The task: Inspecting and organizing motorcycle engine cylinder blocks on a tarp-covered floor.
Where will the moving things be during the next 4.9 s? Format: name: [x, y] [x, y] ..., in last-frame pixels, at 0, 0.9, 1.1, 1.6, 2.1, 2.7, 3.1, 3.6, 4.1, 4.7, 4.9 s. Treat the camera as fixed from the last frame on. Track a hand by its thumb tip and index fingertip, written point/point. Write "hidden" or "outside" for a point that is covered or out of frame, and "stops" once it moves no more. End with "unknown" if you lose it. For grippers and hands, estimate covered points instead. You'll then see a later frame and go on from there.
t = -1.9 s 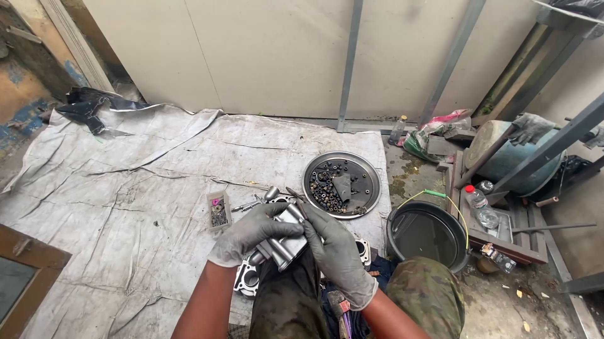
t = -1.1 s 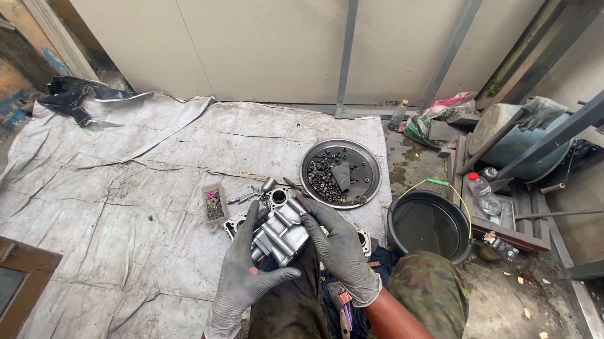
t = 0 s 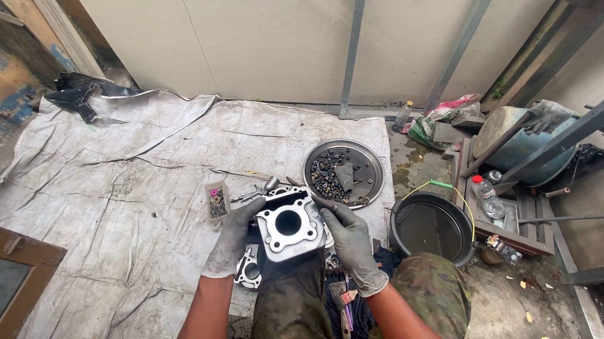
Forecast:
silver engine cylinder block: [289, 229] [289, 224] [286, 211] [289, 252] [289, 273] [298, 272] [326, 264] [347, 238] [347, 227] [291, 260] [275, 265]
small dark piece of sandpaper: [321, 201] [324, 198] [323, 200] [337, 256] [323, 262] [329, 266] [354, 263] [370, 239] [371, 227] [316, 254] [300, 259]
left hand: [273, 193]/[275, 198] [286, 223]/[268, 180] [294, 230]/[277, 172] [279, 291]/[289, 275] [281, 311]/[293, 299] [320, 314]/[273, 241] [338, 298]/[308, 230] [353, 266]/[334, 206] [352, 257]/[334, 197] [307, 287]/[272, 230] [294, 290]/[257, 236]
right hand: [319, 210]/[314, 198] [320, 205]/[319, 194] [317, 203]/[315, 191] [340, 259]/[330, 258] [324, 275]/[318, 257] [330, 281]/[324, 260] [351, 280]/[351, 257] [367, 255]/[368, 233] [370, 243]/[366, 224] [318, 278]/[314, 252] [300, 281]/[298, 255]

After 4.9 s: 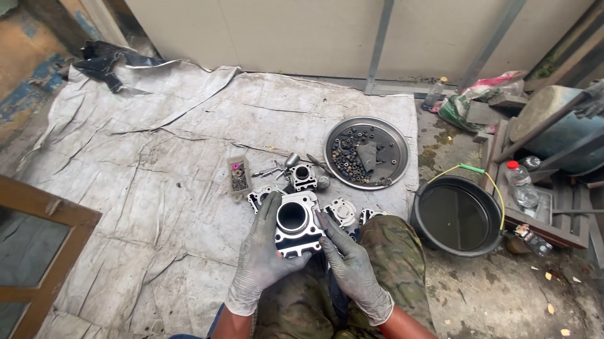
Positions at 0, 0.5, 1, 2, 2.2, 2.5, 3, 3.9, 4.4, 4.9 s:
silver engine cylinder block: [296, 224] [285, 214] [286, 204] [244, 228] [254, 224] [285, 198] [314, 185] [301, 192] stops
small dark piece of sandpaper: [321, 219] [307, 209] [308, 200] [264, 216] [273, 211] [302, 188] [329, 181] [317, 184] [317, 187] [318, 190]
left hand: [314, 249]/[279, 194] [300, 242]/[270, 186] [299, 234]/[269, 175] [265, 255]/[221, 200] [272, 249]/[230, 197] [301, 221]/[267, 174] [328, 210]/[300, 164] [314, 213]/[290, 166] [316, 220]/[289, 166] [308, 221]/[284, 168]
right hand: [320, 241]/[319, 216] [306, 225]/[303, 204] [308, 215]/[304, 193] [270, 243]/[258, 214] [282, 239]/[268, 207] [310, 212]/[297, 185] [335, 200]/[327, 178] [320, 207]/[313, 180] [310, 210]/[307, 183] [310, 208]/[308, 177]

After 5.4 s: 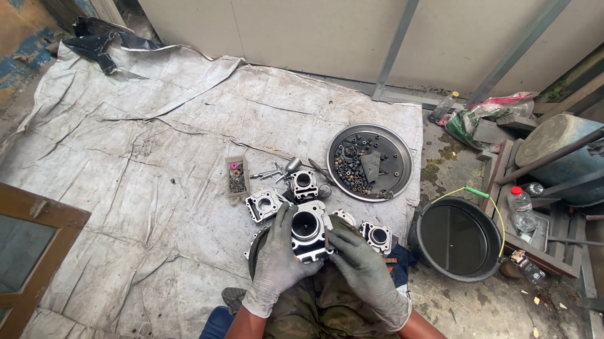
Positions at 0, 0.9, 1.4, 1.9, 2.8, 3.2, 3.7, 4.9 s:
silver engine cylinder block: [308, 233] [309, 234] [306, 240] [310, 247] [305, 240] stops
small dark piece of sandpaper: [329, 243] [335, 259] [324, 213] [340, 242] [325, 237] [326, 237] [327, 236] hidden
left hand: [321, 263]/[295, 206] [318, 267]/[297, 207] [312, 283]/[302, 203] [318, 270]/[311, 209] [322, 258]/[305, 210] [321, 256]/[305, 208] stops
right hand: [332, 256]/[327, 236] [344, 265]/[331, 250] [330, 223]/[320, 210] [343, 256]/[339, 238] [332, 267]/[320, 230] [342, 240]/[339, 224] [333, 270]/[326, 237] [314, 242]/[313, 210]

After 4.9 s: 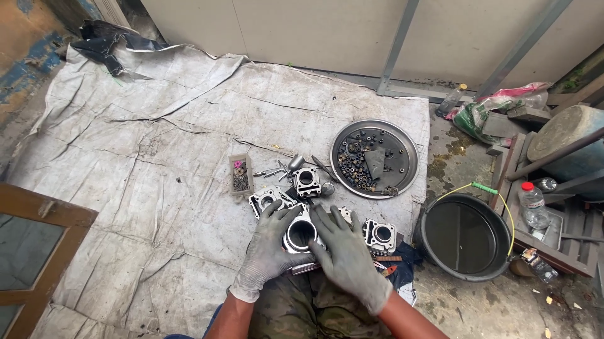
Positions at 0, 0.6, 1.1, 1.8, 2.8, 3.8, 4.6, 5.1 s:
right hand: [308, 240]/[309, 208] [312, 233]/[312, 204] [308, 263]/[316, 225] [304, 248]/[308, 212] [309, 257]/[313, 225] [308, 276]/[317, 239] [304, 234]/[306, 205] [307, 243]/[309, 211]

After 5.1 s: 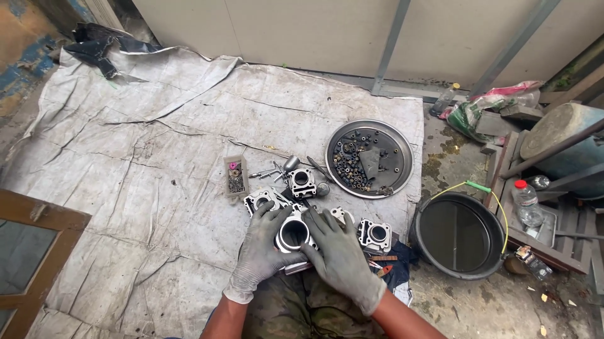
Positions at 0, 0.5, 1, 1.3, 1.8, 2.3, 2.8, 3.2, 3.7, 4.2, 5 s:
right hand: [299, 245]/[301, 212] [321, 252]/[315, 227] [317, 254]/[314, 224] [311, 251]/[308, 219] [315, 234]/[308, 208] [318, 251]/[313, 220] [302, 270]/[309, 233] [299, 255]/[305, 219] [329, 282]/[314, 240] [298, 245]/[302, 209] [301, 250]/[303, 214]

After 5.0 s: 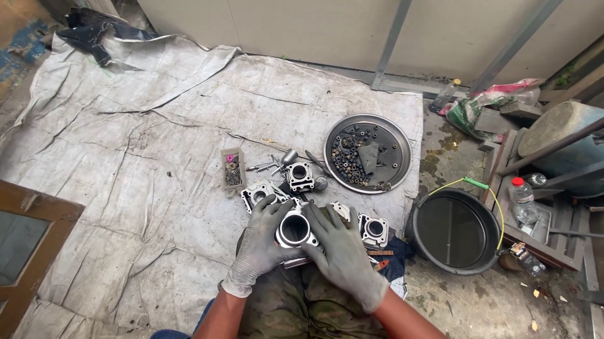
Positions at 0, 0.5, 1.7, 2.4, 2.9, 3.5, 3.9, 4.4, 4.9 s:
right hand: [300, 243]/[303, 206] [296, 234]/[301, 199] [305, 274]/[311, 235] [293, 233]/[299, 198] [293, 235]/[301, 199] [296, 245]/[300, 208] [295, 234]/[299, 198] stops

